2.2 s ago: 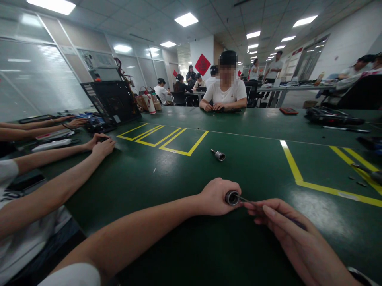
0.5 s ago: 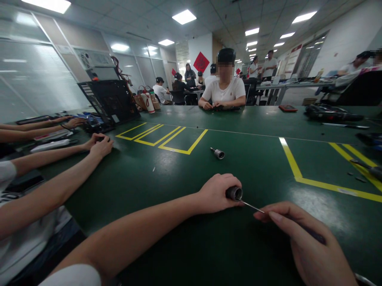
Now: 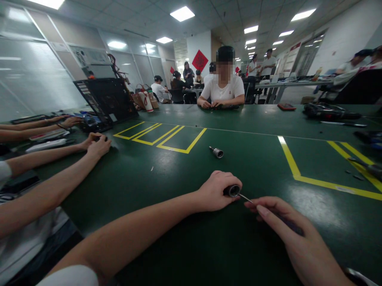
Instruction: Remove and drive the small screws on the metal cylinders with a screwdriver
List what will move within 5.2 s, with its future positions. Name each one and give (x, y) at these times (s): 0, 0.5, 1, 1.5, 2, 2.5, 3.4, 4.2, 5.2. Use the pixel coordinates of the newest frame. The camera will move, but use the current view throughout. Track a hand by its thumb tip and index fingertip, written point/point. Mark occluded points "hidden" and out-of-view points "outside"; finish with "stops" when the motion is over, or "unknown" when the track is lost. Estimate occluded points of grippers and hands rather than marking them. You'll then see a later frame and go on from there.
purple-handled screwdriver: (270, 213) (268, 211) (268, 210) (271, 214) (268, 210) (267, 211) (264, 213) (263, 191) (248, 190)
metal cylinder with shaft: (232, 191) (231, 190) (232, 196) (232, 191) (230, 187) (231, 188) (230, 186) (227, 179) (220, 169)
left hand: (238, 199)/(239, 192) (238, 199)/(238, 192) (240, 204)/(238, 199) (238, 199)/(237, 193) (236, 193)/(234, 188) (236, 193)/(234, 189) (235, 193)/(234, 185) (227, 186)/(230, 178) (222, 174)/(224, 168)
right hand: (258, 208)/(250, 207) (257, 209)/(249, 205) (261, 203)/(251, 207) (259, 206)/(250, 208) (256, 205)/(248, 205) (255, 208)/(247, 206) (254, 213)/(248, 211) (249, 183)/(245, 188) (239, 189)/(235, 188)

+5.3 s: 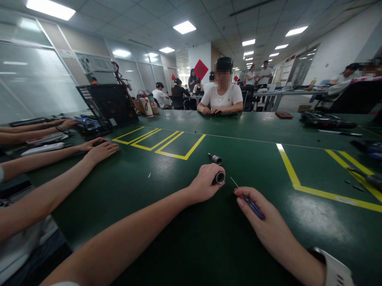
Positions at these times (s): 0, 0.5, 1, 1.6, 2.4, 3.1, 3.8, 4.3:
purple-handled screwdriver: (248, 199) (254, 205) (249, 203) (248, 201) (252, 200) (253, 198) (264, 191) (260, 191)
metal cylinder with shaft: (219, 178) (219, 186) (220, 188) (219, 185) (220, 187) (220, 186) (223, 186) (225, 187)
left hand: (222, 184)/(224, 178) (231, 193)/(224, 190) (229, 193)/(224, 192) (230, 188)/(222, 188) (230, 191)/(225, 191) (231, 191)/(226, 190) (222, 184)/(225, 188) (224, 184)/(226, 184)
right hand: (240, 199)/(234, 196) (246, 200)/(238, 200) (239, 198)/(234, 202) (239, 199)/(233, 197) (245, 195)/(240, 196) (248, 194)/(242, 197) (255, 187)/(252, 185) (251, 188)/(247, 186)

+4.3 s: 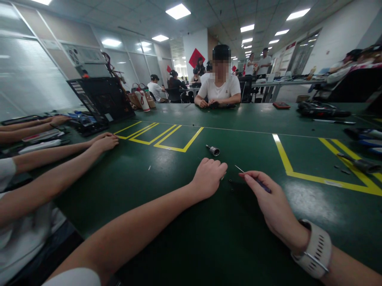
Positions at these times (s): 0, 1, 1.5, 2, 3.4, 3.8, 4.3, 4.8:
purple-handled screwdriver: (254, 178) (243, 190) (242, 190) (261, 184) (228, 168) (214, 171) (240, 159) (241, 157)
metal cylinder with shaft: (222, 176) (218, 173) (218, 169) (222, 178) (226, 192) (218, 188) (245, 176) (277, 169)
left hand: (221, 173)/(223, 173) (227, 177)/(221, 176) (228, 172)/(221, 173) (222, 175)/(223, 177) (215, 163)/(220, 162) (209, 152)/(212, 153) (213, 145)/(214, 146) (218, 153)/(218, 151)
right hand: (246, 175)/(242, 174) (235, 189)/(230, 190) (233, 191)/(229, 191) (254, 180)/(249, 183) (221, 199)/(220, 183) (212, 196)/(211, 186) (236, 181)/(238, 174) (266, 170)/(271, 164)

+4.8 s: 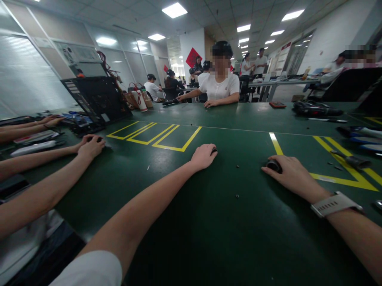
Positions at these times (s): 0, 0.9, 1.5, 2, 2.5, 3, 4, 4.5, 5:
purple-handled screwdriver: (238, 155) (239, 153) (278, 152) (295, 147) (258, 169) (246, 188) (236, 204) (240, 202) (249, 186)
metal cylinder with shaft: (273, 166) hidden hidden hidden (290, 142) stops
metal cylinder with shaft: (214, 151) (207, 148) (214, 164) (222, 182) (217, 174) (219, 174) (213, 176) (217, 183) (219, 180)
left hand: (216, 152)/(216, 149) (210, 149)/(208, 148) (224, 177)/(224, 173) (229, 190)/(226, 182) (221, 183)/(223, 173) (225, 182)/(225, 174) (222, 180)/(217, 178) (215, 180)/(217, 179) (217, 178)/(219, 176)
right hand: (263, 167)/(268, 162) (240, 162)/(237, 158) (281, 162)/(277, 162) (290, 159)/(282, 148) (251, 167)/(246, 176) (238, 185)/(230, 190) (230, 203)/(217, 195) (233, 200)/(222, 195) (241, 181)/(233, 186)

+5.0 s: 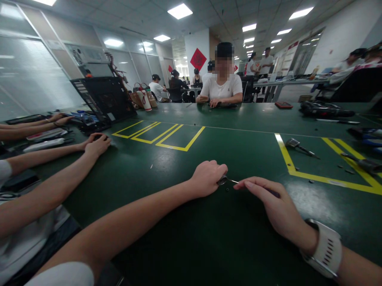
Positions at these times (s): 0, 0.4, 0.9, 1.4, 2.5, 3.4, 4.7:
purple-handled screwdriver: (254, 187) (254, 186) (256, 190) (259, 190) (250, 182) (252, 183) (265, 192)
metal cylinder with shaft: (222, 180) (222, 176) (220, 172) (220, 176) stops
left hand: (220, 178)/(222, 177) (222, 175)/(224, 172) (222, 175)/(222, 171) (225, 180)/(224, 175) (224, 179)/(223, 177) (223, 177)/(223, 175) (229, 179)/(222, 175)
right hand: (245, 182)/(237, 187) (247, 181)/(239, 188) (248, 184)/(242, 194) (249, 183)/(243, 194) (246, 176)/(237, 179) (246, 179)/(237, 182) (252, 179)/(252, 197)

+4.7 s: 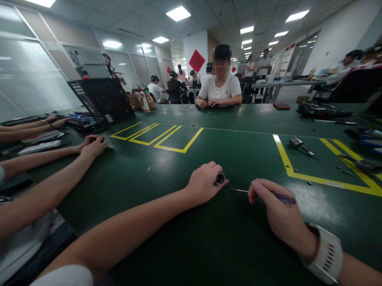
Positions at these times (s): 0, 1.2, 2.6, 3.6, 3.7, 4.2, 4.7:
purple-handled screwdriver: (264, 195) (263, 211) (255, 233) (258, 208) (256, 209) (249, 214) (247, 222)
metal cylinder with shaft: (219, 179) (215, 179) (215, 188) (212, 180) (212, 180) (216, 185) (216, 188)
left hand: (227, 182)/(220, 177) (215, 187)/(218, 168) (218, 186)/(222, 179) (212, 183)/(215, 169) (214, 184)/(216, 168) (220, 190)/(222, 174) (220, 187)/(223, 179)
right hand: (250, 182)/(250, 200) (250, 199)/(246, 214) (241, 220)/(236, 235) (239, 200)/(246, 220) (239, 200)/(244, 220) (237, 211)/(230, 217) (236, 218)/(226, 219)

